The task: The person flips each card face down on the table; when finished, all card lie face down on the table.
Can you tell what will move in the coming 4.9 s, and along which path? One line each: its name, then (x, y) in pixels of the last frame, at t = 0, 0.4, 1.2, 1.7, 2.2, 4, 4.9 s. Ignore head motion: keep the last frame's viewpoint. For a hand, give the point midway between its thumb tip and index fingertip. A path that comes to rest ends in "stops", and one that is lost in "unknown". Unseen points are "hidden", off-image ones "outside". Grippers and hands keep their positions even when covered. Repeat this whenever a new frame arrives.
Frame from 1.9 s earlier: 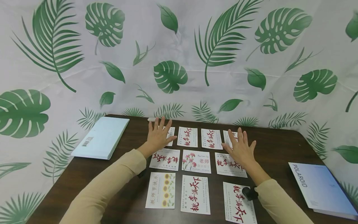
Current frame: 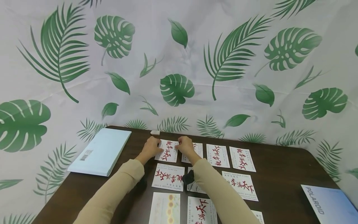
white card with red calligraphy: (167, 151) (167, 150) (165, 143) (165, 136) (169, 135) (162, 149) (162, 148)
left hand: (164, 148) (163, 149) (158, 133) (161, 130) (161, 134) (155, 148) (156, 149)
right hand: (178, 143) (179, 141) (176, 137) (164, 143) (181, 139) unknown

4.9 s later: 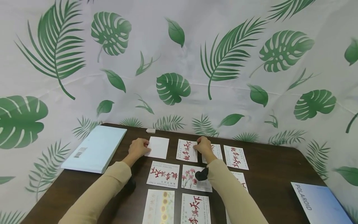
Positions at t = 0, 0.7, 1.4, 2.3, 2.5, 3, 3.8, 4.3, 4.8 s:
white card with red calligraphy: (187, 151) (187, 150) (186, 149) (187, 144) (192, 142) (187, 142) (184, 149) stops
left hand: (151, 147) (165, 139) (179, 138) (184, 132) (183, 133) (179, 143) (175, 150) stops
right hand: (198, 144) (198, 141) (197, 141) (187, 144) (197, 139) (199, 144) (194, 152) (204, 145) (222, 146)

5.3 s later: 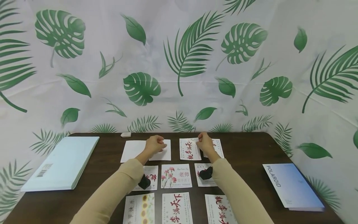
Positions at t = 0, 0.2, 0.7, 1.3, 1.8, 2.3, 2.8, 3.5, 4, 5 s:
white card with red calligraphy: (190, 149) (190, 148) (188, 147) (186, 143) (186, 141) (190, 136) (188, 140) (187, 148) stops
left hand: (166, 143) (175, 141) (180, 138) (180, 135) (182, 133) (183, 135) (181, 143) (178, 152) (178, 153) (186, 143)
right hand: (200, 140) (199, 139) (198, 137) (182, 146) (183, 145) (201, 136) (199, 143) (197, 150) unknown

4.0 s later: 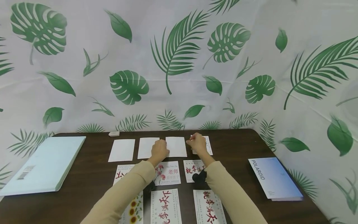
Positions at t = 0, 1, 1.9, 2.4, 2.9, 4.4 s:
white card with red calligraphy: (204, 146) (202, 145) (204, 144) (200, 140) (203, 137) (203, 145)
left hand: (167, 150) (175, 141) (195, 136) (193, 134) (199, 129) (195, 150)

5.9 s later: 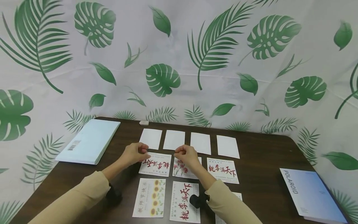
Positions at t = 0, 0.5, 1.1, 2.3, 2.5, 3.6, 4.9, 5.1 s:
white card with red calligraphy: (156, 164) (155, 164) (152, 162) (163, 154) (158, 153) (147, 162) stops
left hand: (151, 152) (147, 158) (145, 149) (148, 145) (146, 153) (137, 160) (163, 154) (173, 156)
right hand: (177, 153) (170, 157) (169, 152) (175, 149) (174, 151) (163, 165) (203, 159) (204, 159)

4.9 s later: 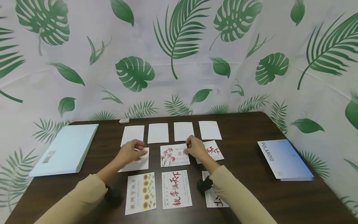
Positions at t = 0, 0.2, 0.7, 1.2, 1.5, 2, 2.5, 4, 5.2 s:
card with pink carnations: (175, 155) (175, 155) (174, 154) (170, 151) (171, 150) (178, 142) (174, 146) (170, 156) (170, 156)
left hand: (146, 149) (157, 148) (164, 145) (164, 142) (169, 141) (167, 143) (162, 150) (159, 160) (198, 145)
right hand: (187, 147) (188, 147) (189, 146) (169, 153) (169, 153) (191, 145) (188, 148) (217, 143) (220, 144)

